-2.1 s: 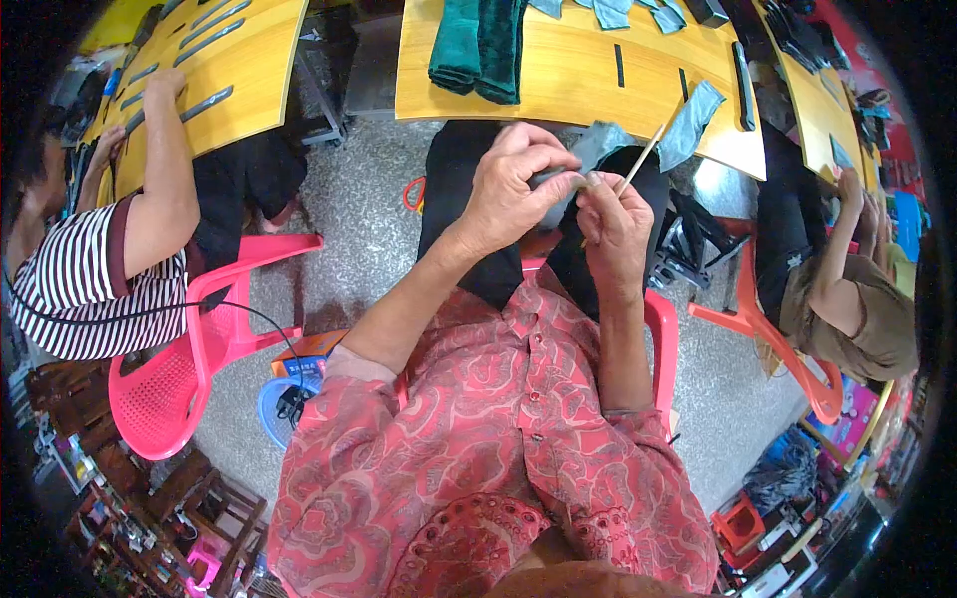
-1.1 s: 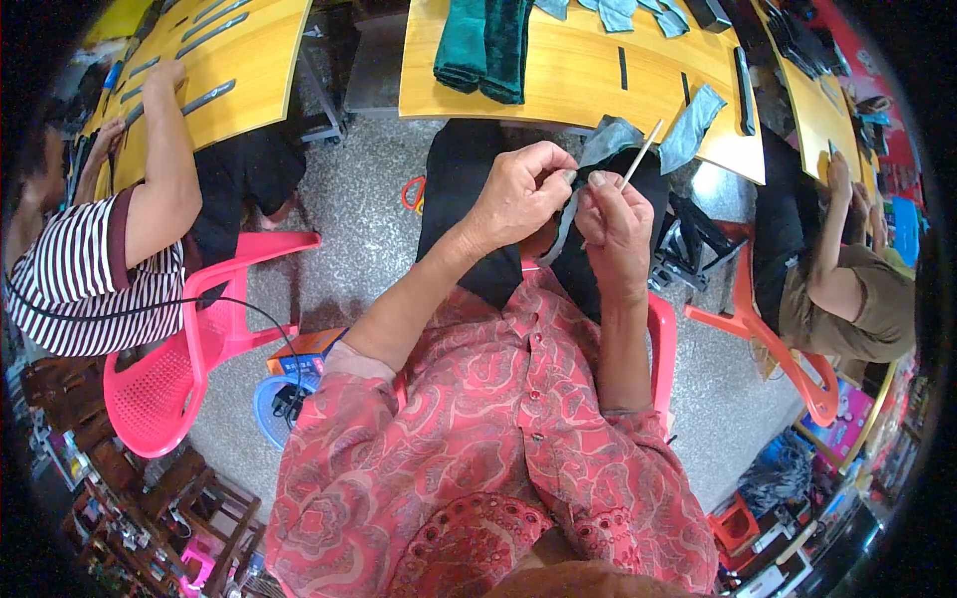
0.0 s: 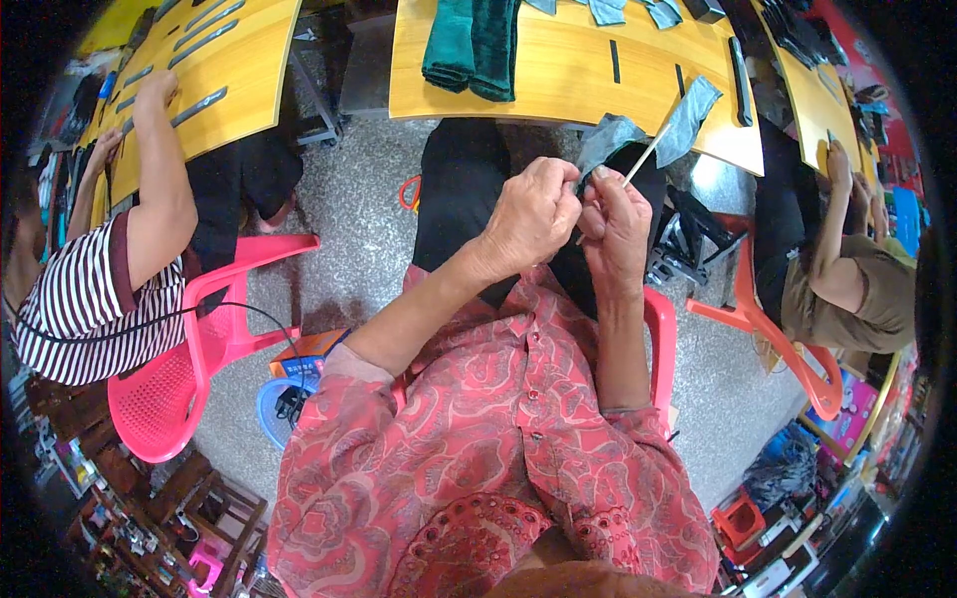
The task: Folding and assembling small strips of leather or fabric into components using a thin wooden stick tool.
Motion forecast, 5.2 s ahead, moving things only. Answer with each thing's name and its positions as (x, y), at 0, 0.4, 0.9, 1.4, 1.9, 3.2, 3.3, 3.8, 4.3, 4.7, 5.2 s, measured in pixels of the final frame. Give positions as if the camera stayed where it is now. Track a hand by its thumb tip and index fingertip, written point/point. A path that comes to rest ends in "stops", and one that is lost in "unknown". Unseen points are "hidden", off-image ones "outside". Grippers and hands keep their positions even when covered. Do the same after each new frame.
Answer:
thin wooden stick: (630, 175) (619, 172) (606, 174) (624, 176) (622, 179) (612, 176) (605, 177) (592, 160) (591, 75) (584, 71) (562, 85)
green velvet fabric piece with pale blue reverse: (583, 176) (572, 179) (575, 178) (582, 172) (578, 178) (565, 181) (561, 179) (554, 162) (540, 158) (535, 159) (550, 172)
left hand: (570, 185)/(572, 173) (561, 173)/(562, 169) (562, 179)/(562, 168) (573, 179)/(571, 168) (565, 175)/(563, 174) (556, 176)/(555, 168) (550, 179)/(550, 173) (540, 164)/(539, 154) (534, 150)/(540, 139) (528, 148)/(524, 142) (540, 163)/(539, 152)
right hand: (605, 172)/(596, 179) (592, 172)/(582, 180) (583, 178)/(586, 182) (592, 177)/(585, 182) (595, 178)/(586, 183) (577, 185)/(573, 188) (571, 186)/(571, 191) (557, 177)/(550, 184) (593, 83)/(598, 95) (585, 91)/(594, 94) (560, 171)/(563, 171)

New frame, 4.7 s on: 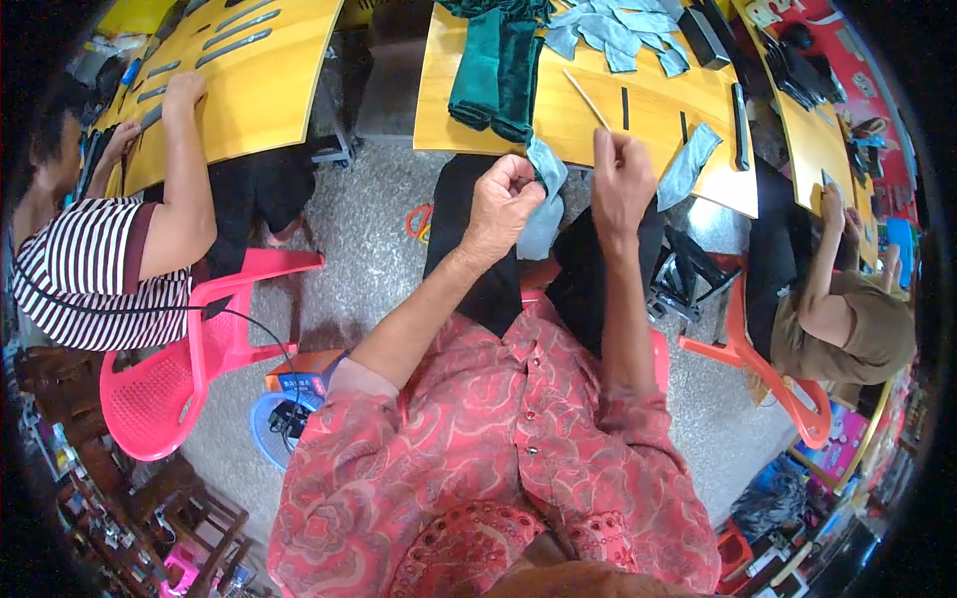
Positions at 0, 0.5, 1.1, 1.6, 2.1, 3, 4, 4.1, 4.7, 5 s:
thin wooden stick: (600, 117) (578, 128) stops
green velvet fabric piece with pale blue reverse: (549, 197) (562, 211) (566, 213) (564, 211) (564, 216) (566, 219) (566, 228) (567, 227) (566, 215) (573, 220)
left hand: (543, 187)/(539, 181) (553, 202)/(553, 191) (560, 205)/(562, 195) (549, 208)/(562, 190) (553, 213)/(567, 191) (567, 213)/(577, 205) (567, 219)/(581, 209) (567, 218)/(581, 208) (562, 217)/(560, 204) (570, 227)/(567, 210)
right hand: (599, 136)/(608, 139) (571, 211)/(574, 210) (576, 217)/(579, 217) (564, 230)/(576, 229) (578, 217)/(577, 220) (577, 233)/(582, 233) (594, 212)/(593, 219) (593, 212)/(592, 220) (578, 230)/(574, 227) (593, 224)/(583, 225)

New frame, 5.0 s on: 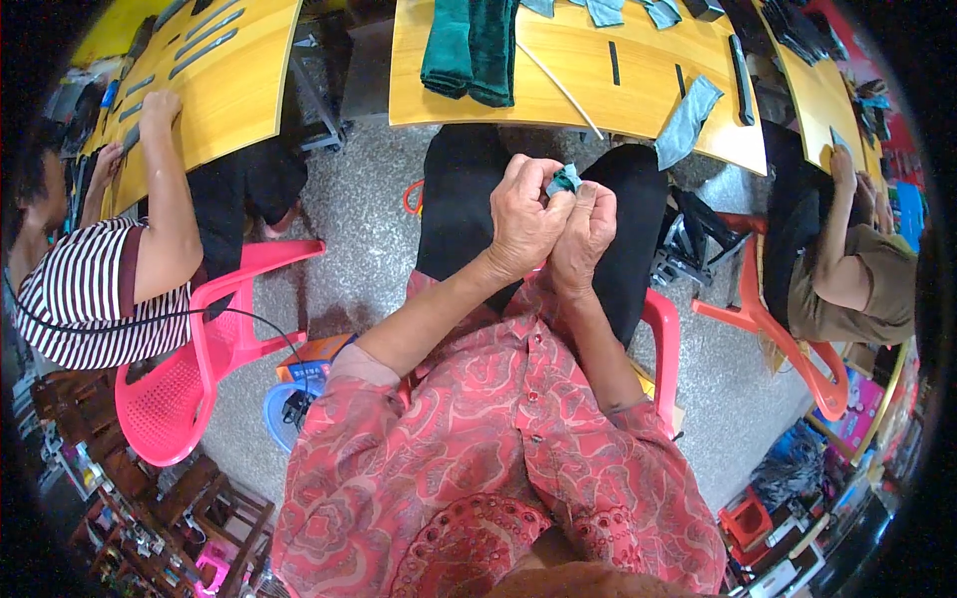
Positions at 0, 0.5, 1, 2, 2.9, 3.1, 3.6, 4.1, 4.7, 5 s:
green velvet fabric piece with pale blue reverse: (564, 182) (582, 192) (604, 246) (586, 181) (563, 168) (559, 175) (562, 189) (557, 190) (558, 174) (569, 175)
left hand: (560, 190)/(556, 172) (582, 198)/(579, 193) (599, 263)/(599, 266) (579, 180)/(597, 213) (570, 171)/(584, 195) (582, 180)/(598, 176) (596, 206)/(594, 192) (601, 210)/(596, 189) (577, 181)/(596, 166) (575, 184)/(587, 200)
right hand: (586, 185)/(576, 187) (599, 175)/(589, 182) (593, 169)/(601, 169) (600, 200)/(599, 181) (606, 189)/(608, 189) (609, 187)/(607, 191) (614, 177)/(602, 187) (611, 190)/(611, 217) (597, 204)/(599, 219) (613, 199)/(614, 173)

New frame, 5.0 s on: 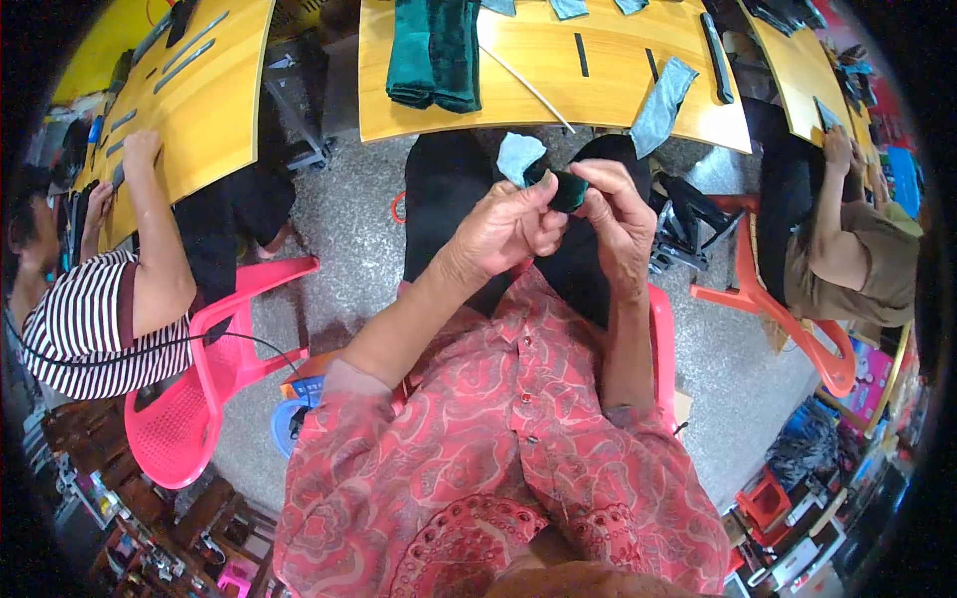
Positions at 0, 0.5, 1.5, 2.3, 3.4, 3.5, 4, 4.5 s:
green velvet fabric piece with pale blue reverse: (538, 170) (544, 184) (557, 183) (551, 187) (568, 184) (571, 186) (606, 189) (577, 190)
left hand: (545, 179)/(558, 194) (548, 184)/(562, 190) (545, 175)/(565, 190) (543, 185)/(567, 207) (559, 179)/(572, 204) (572, 195)/(584, 214) (592, 233)/(596, 197) (573, 215)/(568, 185)
right hand: (586, 191)/(584, 164) (583, 189)/(576, 183) (583, 182)/(574, 182) (584, 180)/(574, 191) (607, 179)/(600, 171) (614, 175)/(606, 167) (644, 167)/(638, 166) (603, 167)/(594, 172)

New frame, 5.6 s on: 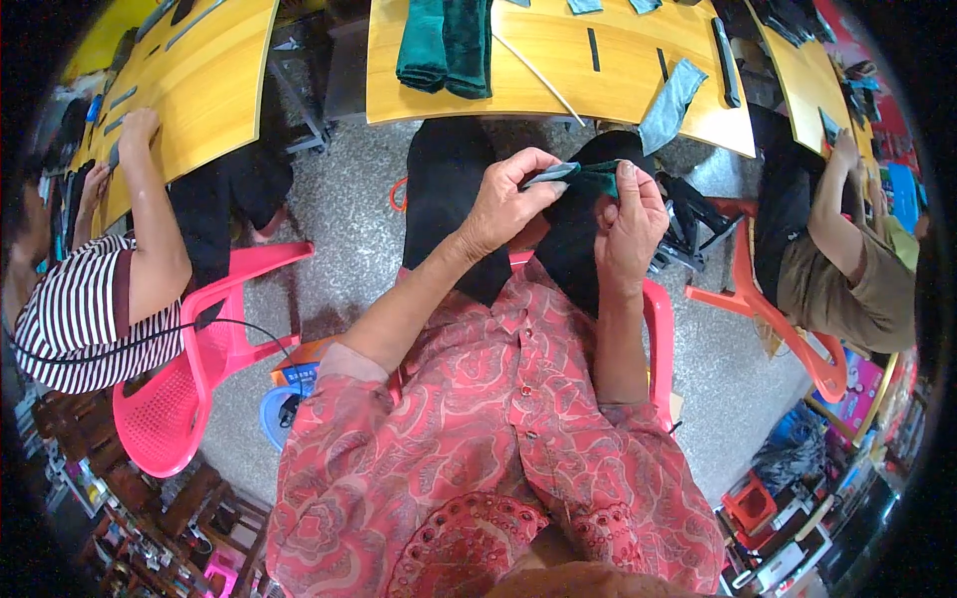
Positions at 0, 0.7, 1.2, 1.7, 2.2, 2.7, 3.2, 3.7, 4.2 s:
green velvet fabric piece with pale blue reverse: (577, 175) (549, 167) (548, 179) (552, 172) (534, 168) (572, 201) (568, 188) (568, 209) (553, 207)
left hand: (562, 188)/(562, 173) (538, 169)/(533, 159) (528, 173)/(543, 171) (539, 171)/(538, 159) (515, 156)/(514, 147) (557, 216)/(571, 210) (554, 191)/(566, 177) (564, 210)/(562, 202) (561, 203)/(563, 180)
right hand: (629, 168)/(621, 169) (568, 182)/(571, 180) (596, 175)/(598, 165) (585, 177)/(589, 163) (554, 188)/(551, 172) (608, 168)/(604, 155) (622, 167)/(621, 150) (607, 171)/(606, 156) (614, 188)/(615, 160)

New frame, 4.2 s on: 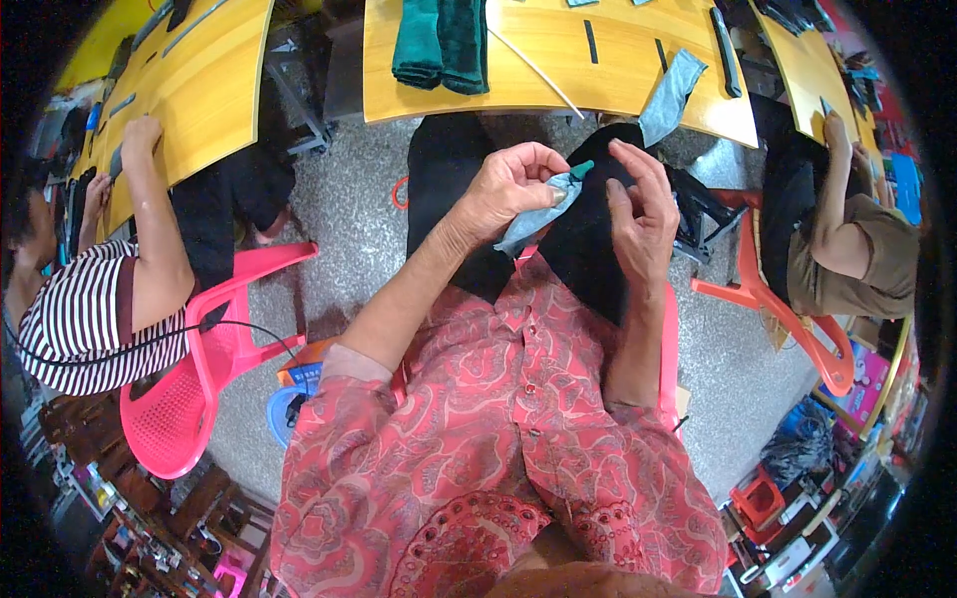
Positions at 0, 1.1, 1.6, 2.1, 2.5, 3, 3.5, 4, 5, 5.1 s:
green velvet fabric piece with pale blue reverse: (553, 200) (576, 190) (583, 184) (586, 184) (539, 173) (570, 164) (563, 163) (541, 152) (548, 168) (548, 168)
left hand: (561, 196)/(563, 172) (571, 201)/(567, 192) (572, 203)/(566, 189) (567, 202)/(570, 189) (534, 159)/(545, 160) (505, 123)/(537, 129) (563, 173)/(561, 160) (542, 164)/(533, 151) stops
right hand: (614, 179)/(614, 151) (590, 183)/(589, 168) (600, 178)/(600, 159) (606, 175)/(606, 155) (572, 197)/(578, 169) (585, 178)/(577, 184) (582, 167)/(568, 174) (551, 178)/(555, 170) (563, 167)/(556, 167) (565, 167)/(558, 168)

